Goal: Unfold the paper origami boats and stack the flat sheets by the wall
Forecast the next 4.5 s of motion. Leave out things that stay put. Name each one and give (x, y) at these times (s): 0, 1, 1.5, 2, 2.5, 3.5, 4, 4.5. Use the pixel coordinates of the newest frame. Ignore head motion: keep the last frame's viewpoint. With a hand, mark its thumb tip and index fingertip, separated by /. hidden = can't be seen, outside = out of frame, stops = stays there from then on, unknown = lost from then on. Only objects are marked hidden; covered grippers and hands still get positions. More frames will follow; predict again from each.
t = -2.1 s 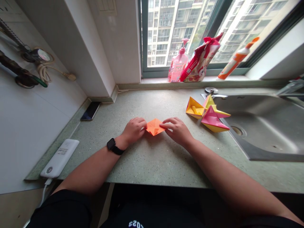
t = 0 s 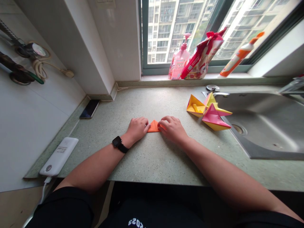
left hand: (149, 125)/(147, 127) (151, 132)/(159, 132) (157, 136)/(159, 134) (153, 134)/(152, 136) (144, 133)/(140, 137) (151, 135)/(153, 137) (142, 135)/(142, 138) (149, 130)/(151, 128)
right hand: (159, 127)/(158, 126) (163, 128)/(163, 118) (163, 126)/(159, 123) (160, 131)/(157, 130) (160, 131)/(157, 129) (162, 130)/(162, 117) (168, 130)/(167, 118) (165, 129)/(162, 127)

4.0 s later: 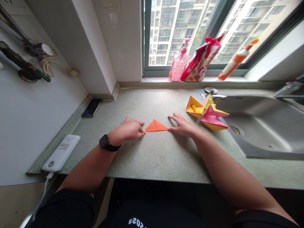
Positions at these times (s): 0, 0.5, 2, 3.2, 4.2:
left hand: (143, 134)/(142, 137) (150, 129)/(151, 128) (148, 122)/(148, 122) (149, 122)/(154, 120) (150, 124)/(152, 122)
right hand: (167, 129)/(167, 118) (165, 129)/(162, 127) (155, 128)/(158, 114) (164, 124)/(159, 120) (159, 125)/(156, 123)

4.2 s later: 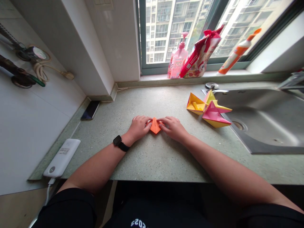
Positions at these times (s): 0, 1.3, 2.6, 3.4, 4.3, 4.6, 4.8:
left hand: (151, 124)/(152, 122) (156, 135)/(153, 123) (154, 132)/(152, 122) (155, 125)/(152, 126) (154, 125)/(152, 127) (153, 124)/(151, 127) (155, 126)/(152, 127)
right hand: (159, 124)/(156, 123) (156, 132)/(154, 121) (159, 127)/(158, 121) (157, 126)/(156, 126) stops

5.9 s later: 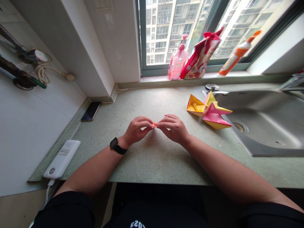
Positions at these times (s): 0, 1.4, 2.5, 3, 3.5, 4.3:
orange origami paper boat: (154, 125) (154, 121) (155, 118) (155, 117) (158, 119) (158, 125)
left hand: (155, 129)/(154, 130) (143, 114)/(141, 116) (154, 129)/(154, 126) (151, 126)/(155, 127) (153, 128)/(156, 127) (153, 127)/(152, 127)
right hand: (157, 127)/(154, 127) (167, 117)/(165, 118) (167, 116)/(166, 118) (159, 124)/(159, 116) (157, 125)/(155, 121) (158, 126)/(155, 125)

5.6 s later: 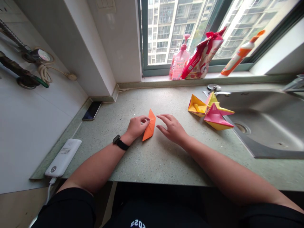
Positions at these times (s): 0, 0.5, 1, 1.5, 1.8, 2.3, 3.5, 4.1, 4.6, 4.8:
left hand: (149, 121)/(150, 122) (151, 126)/(154, 123) (154, 132)/(155, 118) (155, 130)/(154, 117) (153, 125)/(154, 116) (152, 123)/(154, 116) (155, 130)/(156, 118) (150, 148)/(153, 122) (149, 128)/(152, 126) (150, 129)/(156, 123)
right hand: (157, 125)/(155, 117) (152, 133)/(152, 121) (152, 134)/(152, 121) (152, 139)/(153, 128) (146, 149)/(150, 135) (146, 146)/(151, 146) (153, 135)/(154, 121) (152, 141)/(154, 121) (157, 125)/(156, 116) (157, 125)/(155, 116)

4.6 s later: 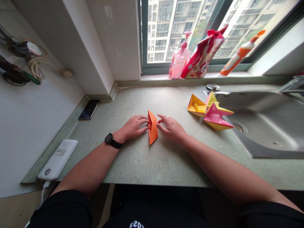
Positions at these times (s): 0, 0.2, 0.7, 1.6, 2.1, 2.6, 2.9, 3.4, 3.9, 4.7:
orange origami paper boat: (152, 127) (152, 127) (157, 125) (154, 127) (153, 123) (155, 123) stops
left hand: (148, 128)/(151, 125) (149, 129)/(155, 123) (151, 128)/(152, 119) (149, 129)/(152, 127) (147, 127)/(147, 129) (144, 128)/(150, 129) (147, 129)/(154, 130) (148, 127)/(154, 124) (149, 126)/(156, 120) (146, 125)/(151, 126)
right hand: (157, 125)/(155, 115) (157, 125)/(154, 115) (160, 124)/(157, 116) (156, 127)/(154, 124) (160, 122)/(158, 125) (161, 121)/(160, 126) (160, 122)/(159, 125) stops

